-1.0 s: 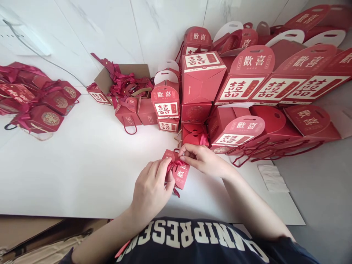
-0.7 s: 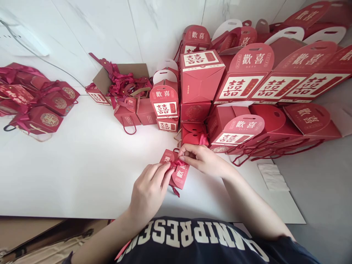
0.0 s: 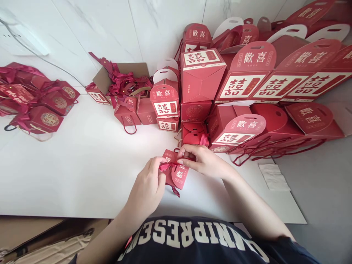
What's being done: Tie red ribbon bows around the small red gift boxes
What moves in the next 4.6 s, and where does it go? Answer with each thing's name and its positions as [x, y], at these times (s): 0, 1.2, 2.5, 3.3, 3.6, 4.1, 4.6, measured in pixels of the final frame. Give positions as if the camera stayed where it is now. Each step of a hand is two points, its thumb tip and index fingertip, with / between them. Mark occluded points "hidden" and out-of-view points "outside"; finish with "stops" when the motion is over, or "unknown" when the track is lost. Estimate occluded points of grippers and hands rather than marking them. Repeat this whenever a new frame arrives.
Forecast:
small red gift box: [175, 169] [170, 163] [173, 162] stops
left hand: [160, 172]/[167, 163] [157, 156]/[153, 165] [167, 156]/[163, 162] [161, 156]/[157, 165] [153, 160]/[155, 164] [151, 160]/[150, 168] [153, 170]/[151, 175]
right hand: [180, 160]/[180, 161] [188, 161]/[189, 159] [183, 161]/[192, 167] [185, 154]/[193, 162] stops

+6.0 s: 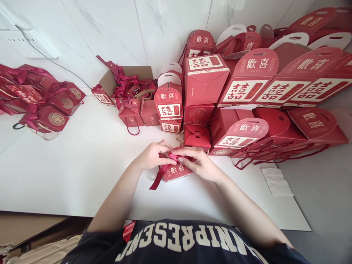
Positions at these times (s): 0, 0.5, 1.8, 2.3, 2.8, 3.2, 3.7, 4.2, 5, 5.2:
left hand: [177, 163]/[176, 160] [177, 161]/[174, 160] [155, 162]/[159, 167] [166, 162]/[160, 171] [167, 172]/[166, 173] [177, 162]/[177, 162] [175, 164]/[179, 160] [175, 163]/[178, 161] [174, 160]/[168, 161] [174, 159]/[168, 161]
right hand: [179, 160]/[170, 155] [181, 156]/[178, 156] [182, 158]/[189, 164] [185, 155]/[193, 162] [184, 156]/[194, 162] [186, 155]/[195, 162] [185, 163]/[181, 167] [177, 163]/[172, 161] [181, 154]/[181, 158] [178, 159]/[178, 158]

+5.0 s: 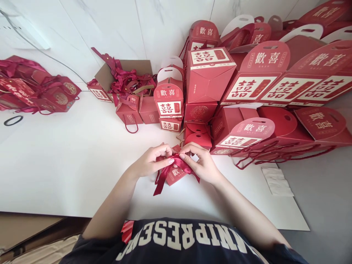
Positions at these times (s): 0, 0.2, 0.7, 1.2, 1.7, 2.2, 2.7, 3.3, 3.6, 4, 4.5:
left hand: [174, 160]/[168, 161] [174, 159]/[168, 161] [171, 166]/[169, 158] [160, 160]/[153, 160] [158, 155]/[149, 162] [165, 161]/[154, 170] [158, 171]/[157, 178] [176, 161]/[174, 165] [176, 163]/[176, 161] [176, 167]/[177, 161] [177, 163]/[167, 158]
right hand: [182, 155]/[181, 158] [178, 160]/[178, 158] [185, 161]/[184, 156] [185, 156]/[191, 163] [181, 162]/[190, 169] [182, 163]/[193, 170] [186, 158]/[197, 165] [186, 158]/[196, 166] [190, 165]/[191, 169] [179, 163]/[169, 160] [180, 156]/[178, 158]

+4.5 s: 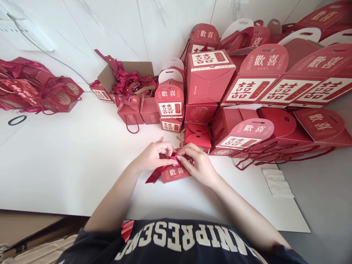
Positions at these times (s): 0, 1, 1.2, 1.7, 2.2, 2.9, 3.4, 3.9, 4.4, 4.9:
left hand: [177, 163]/[168, 158] [154, 152]/[156, 152] [155, 151]/[153, 156] [168, 163]/[162, 169] [165, 163]/[156, 167] [158, 172]/[156, 175] [171, 165]/[172, 168] [175, 156]/[174, 158] [175, 161]/[174, 158] [175, 162]/[176, 157]
right hand: [181, 156]/[178, 157] [197, 161]/[194, 158] [199, 151]/[197, 160] [182, 162]/[187, 166] [185, 151]/[188, 157] [183, 155]/[191, 161] [183, 154]/[191, 160] [183, 156]/[191, 162] [187, 159]/[188, 165] [176, 158]/[168, 155]

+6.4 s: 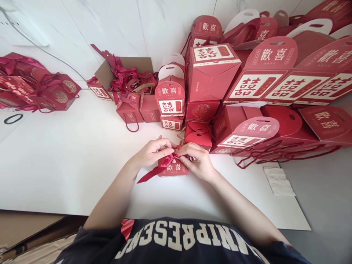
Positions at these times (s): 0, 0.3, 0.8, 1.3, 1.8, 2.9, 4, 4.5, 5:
red satin ribbon: [169, 159] [167, 162] [174, 160] [176, 160] [177, 160] [175, 163] [175, 159] [173, 157] [172, 157]
left hand: [174, 151]/[168, 156] [176, 157]/[167, 155] [172, 162]/[173, 161] [168, 159]/[171, 161] [169, 160]/[172, 164] [168, 160]/[165, 166] [170, 168]/[171, 153] [153, 159]/[163, 159] [161, 153]/[159, 158]
right hand: [178, 156]/[176, 158] [179, 160]/[174, 161] [180, 160]/[178, 158] [179, 161]/[178, 160] [176, 160]/[173, 158] [180, 160]/[178, 160] [191, 149]/[187, 146] [187, 155]/[188, 154] [187, 155]/[191, 164]

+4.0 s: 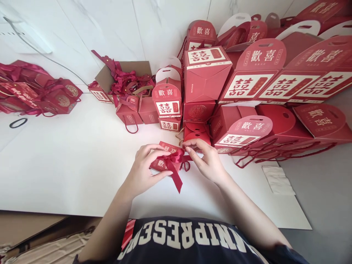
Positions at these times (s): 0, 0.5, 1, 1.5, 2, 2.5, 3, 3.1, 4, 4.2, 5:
red satin ribbon: [173, 159] [170, 157] [169, 157] [166, 156] [164, 157] [167, 163] [167, 164] [166, 164] [165, 162] stops
left hand: [168, 168]/[169, 153] [151, 159]/[161, 159] [159, 154]/[157, 158] [163, 149]/[157, 159] [163, 147]/[162, 157] [168, 168]/[170, 159] [167, 171]/[160, 164] [167, 171]/[161, 164] [166, 171]/[166, 162] [161, 160]/[158, 164] [156, 158]/[146, 163]
right hand: [188, 149]/[184, 146] [184, 155]/[186, 154] [184, 155]/[189, 164] [181, 158]/[187, 169] [181, 161]/[190, 174] [190, 154]/[182, 151] [175, 162]/[176, 159] [173, 165]/[176, 163] [177, 157]/[180, 167] stops

